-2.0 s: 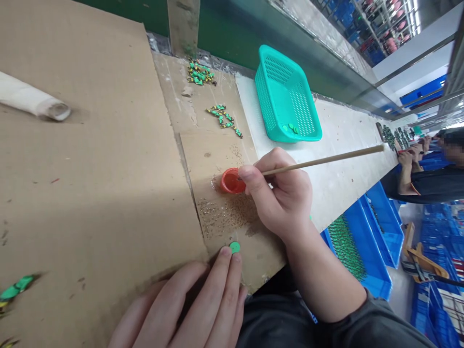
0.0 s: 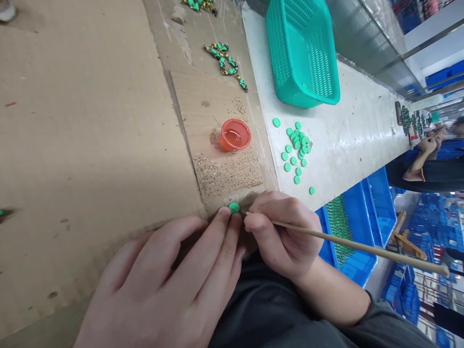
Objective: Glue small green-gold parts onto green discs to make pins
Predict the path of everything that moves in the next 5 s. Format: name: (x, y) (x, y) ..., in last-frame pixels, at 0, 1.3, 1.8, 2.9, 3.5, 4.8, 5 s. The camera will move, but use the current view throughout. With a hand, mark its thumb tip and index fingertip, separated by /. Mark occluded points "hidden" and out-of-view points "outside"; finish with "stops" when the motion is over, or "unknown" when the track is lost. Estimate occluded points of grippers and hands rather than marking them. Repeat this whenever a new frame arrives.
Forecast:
thin wooden glue stick: (344, 243) (322, 133) (331, 134) (345, 248) (359, 248) (324, 269) (346, 325)
left hand: (221, 260)/(237, 239) (232, 248)/(237, 221) (231, 246)/(235, 220) (215, 264)/(239, 243) (224, 249)/(240, 214) unknown
right hand: (238, 223)/(254, 237) (243, 117)/(258, 157) (254, 115)/(261, 155) (253, 220)/(256, 236) (297, 212)/(277, 204) (281, 237)/(278, 251) (286, 317)/(287, 327)

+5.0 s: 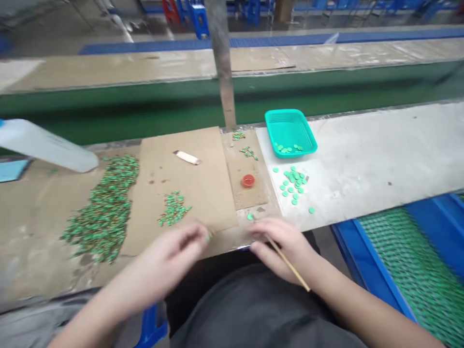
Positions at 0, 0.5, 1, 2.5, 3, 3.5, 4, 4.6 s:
thin wooden glue stick: (283, 256) (293, 259) (284, 218) (283, 203) (265, 195) (257, 197) (247, 196) (265, 204)
small green-gold part: (209, 237) (255, 253) (244, 217) (256, 213) (254, 214) (254, 214) hidden hidden
left hand: (202, 230)/(195, 245) (249, 253)/(255, 253) (240, 217)/(242, 218) (254, 215)/(256, 215) stops
right hand: (254, 242)/(251, 240) (254, 251)/(260, 263) (285, 209)/(271, 197) (281, 207)/(275, 209) (262, 205)/(254, 205) (256, 207)/(250, 206) (252, 211)/(247, 207) (259, 211)/(253, 215)

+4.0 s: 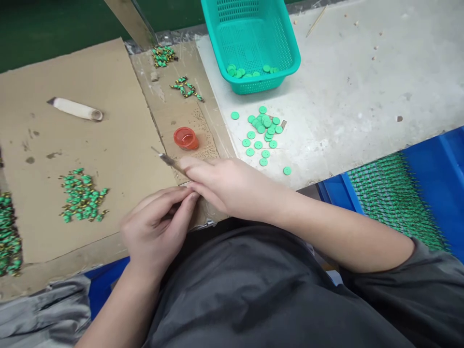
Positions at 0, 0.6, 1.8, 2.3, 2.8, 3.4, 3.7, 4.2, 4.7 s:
thin wooden glue stick: (176, 167) (209, 176) (241, 174) (241, 173) (291, 202) (341, 193) (341, 184) (308, 179) (286, 180)
green disc: hidden hidden (177, 228) (182, 229) (250, 167) (300, 123) stops
small green-gold part: hidden hidden (158, 222) (167, 221) (250, 159) (305, 118) stops
green disc: (263, 161) (263, 161) (263, 161) (263, 161) (263, 161) (263, 161) (251, 168) (228, 179) (203, 192)
left hand: (194, 193)/(195, 195) (196, 193)/(200, 194) (149, 213)/(161, 215) (149, 212)/(165, 213) (284, 131)/(283, 136) (278, 119)/(271, 124) (262, 157)/(252, 162) (226, 185)/(226, 185) (198, 197)/(197, 192)
right hand: (190, 188)/(179, 184) (194, 190)/(195, 194) (213, 189)/(227, 190) (213, 188)/(224, 191) (274, 210)/(274, 213) (321, 199)/(318, 201) (320, 193)/(320, 197) (294, 195)/(297, 178) (257, 169)/(258, 196)

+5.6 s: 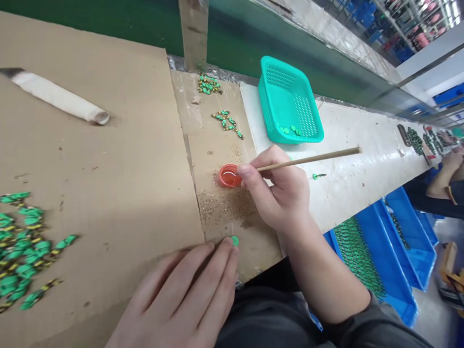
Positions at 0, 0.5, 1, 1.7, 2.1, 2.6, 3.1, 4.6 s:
thin wooden glue stick: (297, 161) (291, 165) (297, 159) (324, 277) (317, 281) (319, 283) (286, 147) (339, 227)
left hand: (226, 286)/(235, 261) (220, 290)/(235, 264) (223, 288)/(235, 264) (218, 295)/(236, 267) (223, 293)/(237, 263) (222, 291)/(237, 265) (226, 286)/(236, 261) (223, 289)/(236, 260)
right hand: (237, 166)/(249, 187) (233, 168)/(245, 189) (253, 165)/(261, 184) (255, 254)/(256, 269) (244, 257)/(250, 272) (248, 257)/(252, 272) (233, 160)/(243, 183) (262, 214)/(268, 232)

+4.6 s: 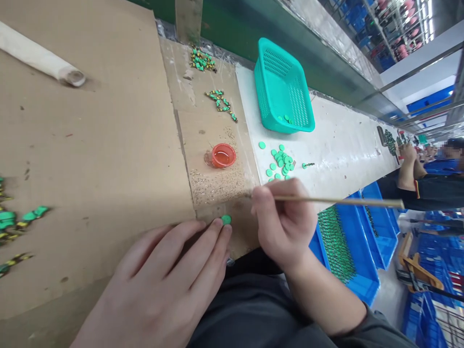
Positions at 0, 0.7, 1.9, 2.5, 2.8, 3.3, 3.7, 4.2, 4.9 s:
thin wooden glue stick: (325, 200) (301, 237) (293, 223) (320, 208) (296, 126) (264, 122) (307, 128) (278, 142) (293, 219)
left hand: (212, 267)/(225, 240) (214, 272)/(232, 244) (213, 264)/(229, 234) (221, 257)/(227, 234) (222, 255)/(228, 234) (219, 256)/(227, 236) stops
right hand: (254, 191)/(259, 209) (239, 222)/(241, 238) (243, 223)/(231, 225) (261, 209)/(262, 209) (247, 140)/(249, 157) (228, 137)/(228, 154) (252, 137)/(249, 151) (248, 149)/(255, 167) (241, 220)/(246, 232)

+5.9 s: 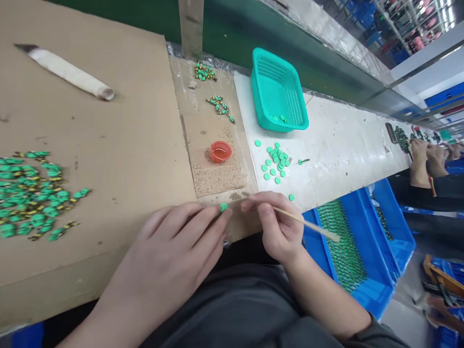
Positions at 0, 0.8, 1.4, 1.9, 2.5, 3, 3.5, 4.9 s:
thin wooden glue stick: (290, 216) (271, 234) (263, 234) (283, 243) (275, 261) (272, 241) (262, 179) (237, 181)
small green-gold part: hidden hidden hidden (102, 201) (243, 261) (216, 241) (221, 210) (221, 211)
left hand: (218, 234)/(229, 216) outside outside (120, 188)/(71, 178) (231, 268)/(259, 254) (218, 241)/(208, 241) (217, 211)/(216, 211) (213, 213)/(220, 212)
right hand: (258, 206)/(249, 203) (241, 217)/(238, 221) (238, 218)/(235, 225) (239, 232)/(229, 231) (239, 264)/(237, 269) (268, 226)/(252, 205) (264, 196)/(257, 199) (232, 199)/(232, 214)

